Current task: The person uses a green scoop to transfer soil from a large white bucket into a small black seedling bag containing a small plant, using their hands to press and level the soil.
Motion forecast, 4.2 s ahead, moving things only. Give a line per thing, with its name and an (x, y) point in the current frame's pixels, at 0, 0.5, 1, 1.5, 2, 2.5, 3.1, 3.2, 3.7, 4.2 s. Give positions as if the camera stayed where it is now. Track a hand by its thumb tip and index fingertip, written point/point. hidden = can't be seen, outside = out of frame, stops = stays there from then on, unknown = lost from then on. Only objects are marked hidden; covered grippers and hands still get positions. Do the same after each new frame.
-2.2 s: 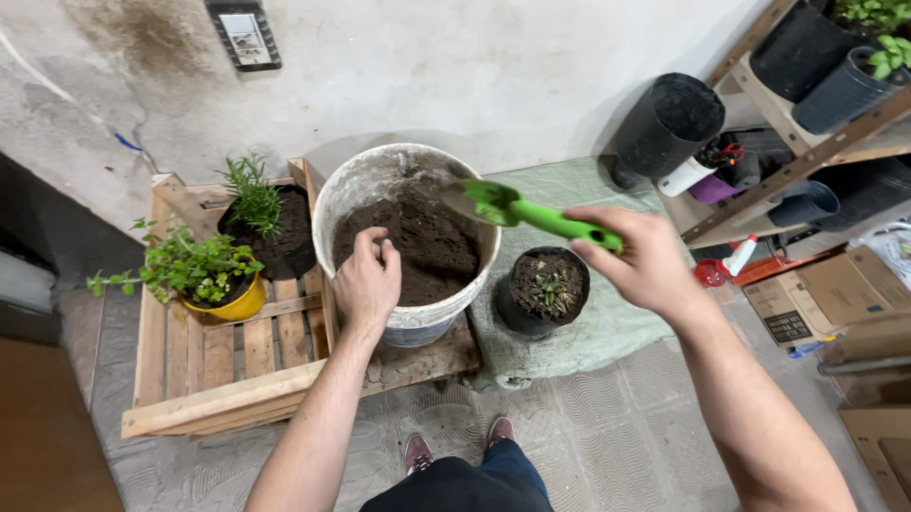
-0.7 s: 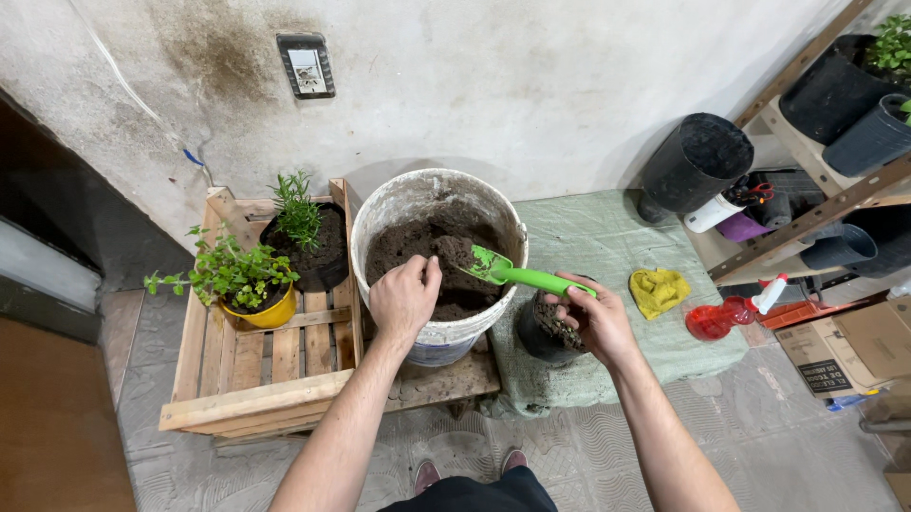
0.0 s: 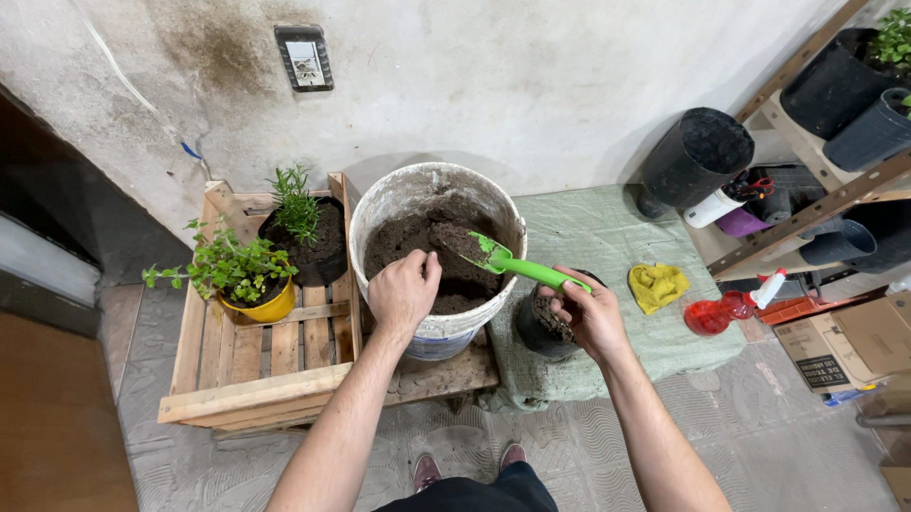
green plastic scoop: (512, 265) (611, 259) (671, 300) (655, 310) (634, 322) (632, 329) (632, 306) (626, 293) (633, 301) (642, 310)
left hand: (433, 258)/(424, 273) (446, 261)/(430, 278) (480, 269)/(457, 282) (488, 267)/(464, 287) (490, 267)/(465, 288) (494, 273)/(469, 293) stops
right hand: (564, 283)/(556, 267) (688, 292)/(677, 267) (731, 324)/(723, 305) (684, 331)/(681, 311) (639, 364)/(636, 340) (629, 381)/(630, 356) (648, 346)/(636, 325) (645, 327)/(630, 309) (641, 336)/(633, 316) (645, 337)/(641, 320)

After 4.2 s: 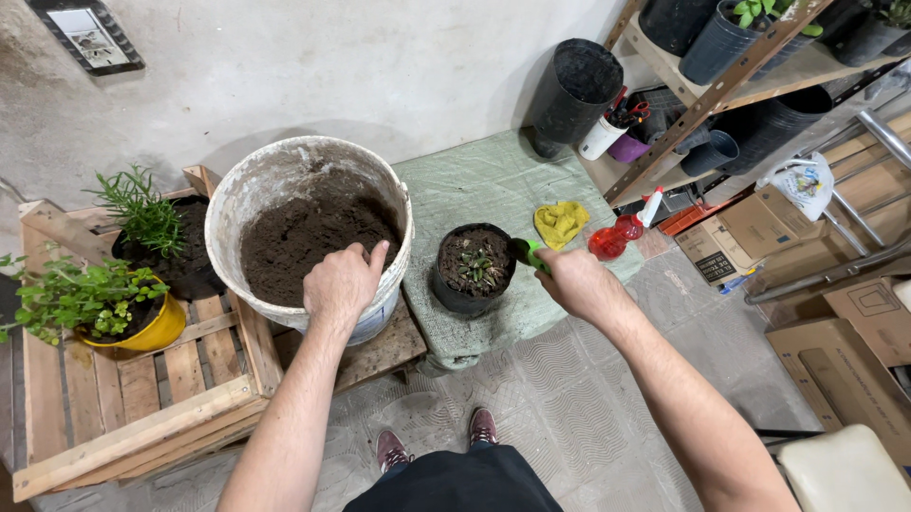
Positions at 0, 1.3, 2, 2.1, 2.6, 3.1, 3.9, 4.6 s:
green plastic scoop: (532, 253) (526, 248) (529, 261) (526, 250) (518, 263) (497, 270) (505, 258) (492, 273)
right hand: (538, 279)/(534, 262) (533, 266)/(529, 250) (542, 291)/(532, 273) (541, 282)/(530, 263) (516, 292)/(516, 279) (487, 280)/(501, 276) (490, 268)/(499, 256) (482, 282)/(494, 271)

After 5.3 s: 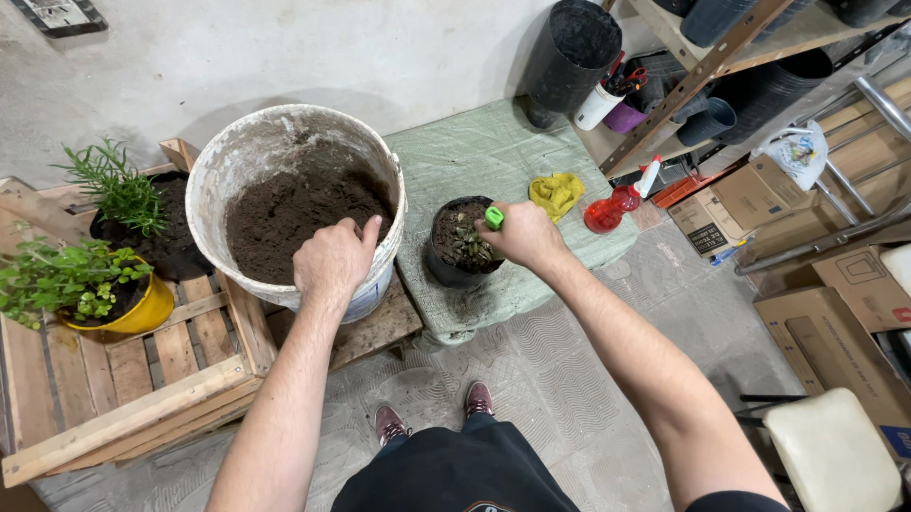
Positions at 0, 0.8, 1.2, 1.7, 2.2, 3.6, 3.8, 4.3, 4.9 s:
green plastic scoop: (492, 225) (474, 231) (485, 231) (490, 231) (501, 232) (522, 226) (528, 225) (528, 221) (494, 187)
right hand: (478, 230)/(494, 228) (460, 234)/(483, 236) (458, 213)/(490, 231) (462, 216)/(494, 236) (478, 213)/(508, 234) (509, 213)/(529, 235) (522, 210)/(533, 232) (509, 214)/(529, 222) (483, 198)/(483, 186)

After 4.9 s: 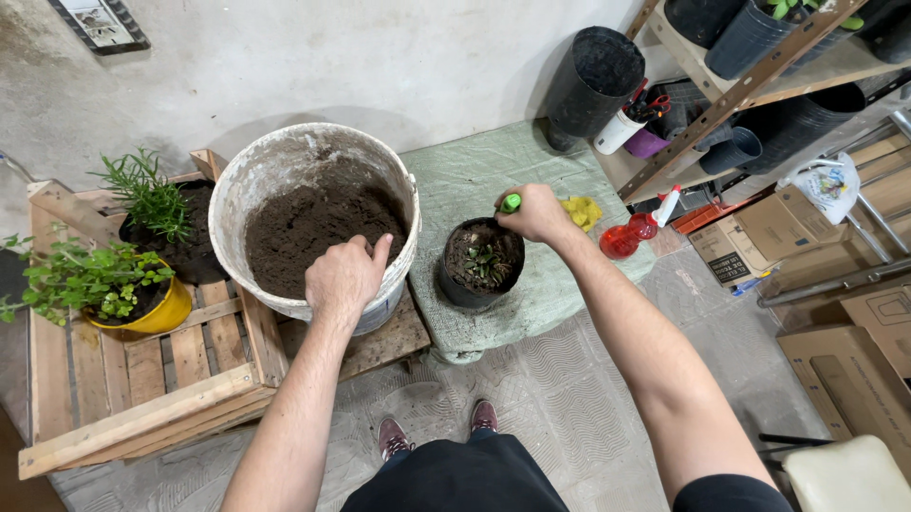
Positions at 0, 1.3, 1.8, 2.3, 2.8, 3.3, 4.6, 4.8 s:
green plastic scoop: (508, 209) (336, 196) (333, 211) (337, 213) (339, 226) (408, 207) (431, 194) (480, 187)
left hand: (386, 238)/(367, 265) (291, 212)/(286, 239) (293, 213)/(288, 243) (295, 215)/(289, 244) (295, 213)/(288, 243) (297, 217)/(293, 228) (304, 223)/(299, 240) (307, 224)/(302, 243)
right hand: (497, 219)/(497, 207) (339, 217)/(329, 208) (329, 218)/(319, 214) (326, 222)/(321, 217) (326, 230)/(327, 228) (433, 180)/(428, 187) (474, 178)/(463, 181) (527, 174)/(514, 176)

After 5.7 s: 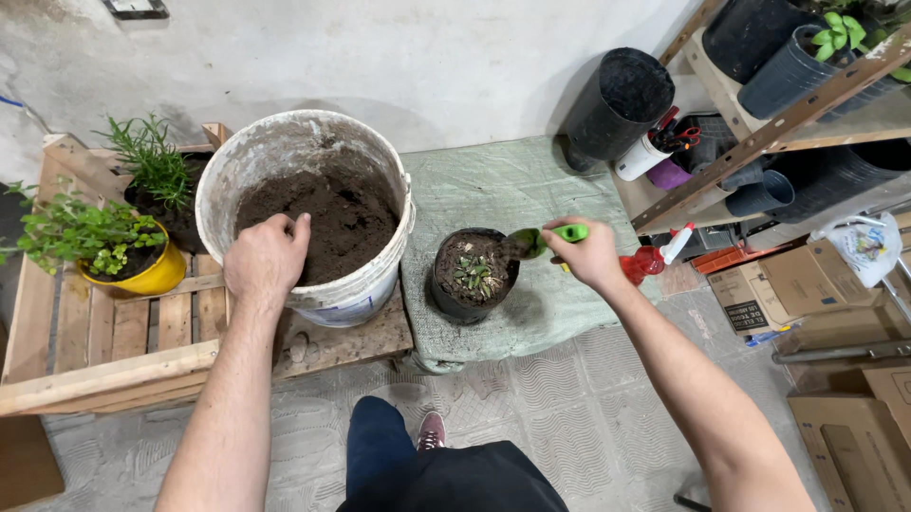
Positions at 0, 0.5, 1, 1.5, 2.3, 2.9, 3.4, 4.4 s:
green plastic scoop: (544, 239) (531, 254) (535, 259) (532, 259) (528, 264) (511, 252) (516, 253) (500, 230)
right hand: (543, 236)/(547, 225) (529, 271)/(525, 257) (538, 271)/(535, 259) (533, 281)/(523, 271) (515, 277)/(516, 266) (497, 259)/(506, 252) (498, 256)/(508, 249) (491, 247)/(484, 239)

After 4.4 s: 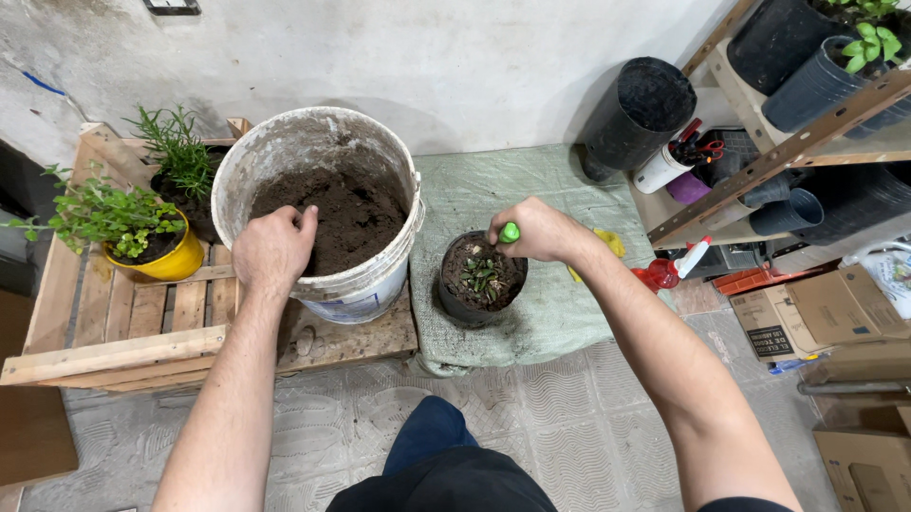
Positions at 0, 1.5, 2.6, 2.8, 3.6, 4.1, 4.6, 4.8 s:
green plastic scoop: (508, 235) (335, 216) (420, 199) (420, 201) (557, 210) (570, 255) (545, 274) (547, 288)
left hand: (310, 211)/(300, 231) (289, 201)/(286, 227) (288, 203)/(285, 228) stops
right hand: (498, 251)/(492, 243) (332, 205)/(327, 198) (459, 185)/(462, 187) (459, 188)/(460, 188) (610, 202)/(610, 201) (588, 246)/(592, 245) (540, 295)/(535, 290) (544, 306)/(542, 302)

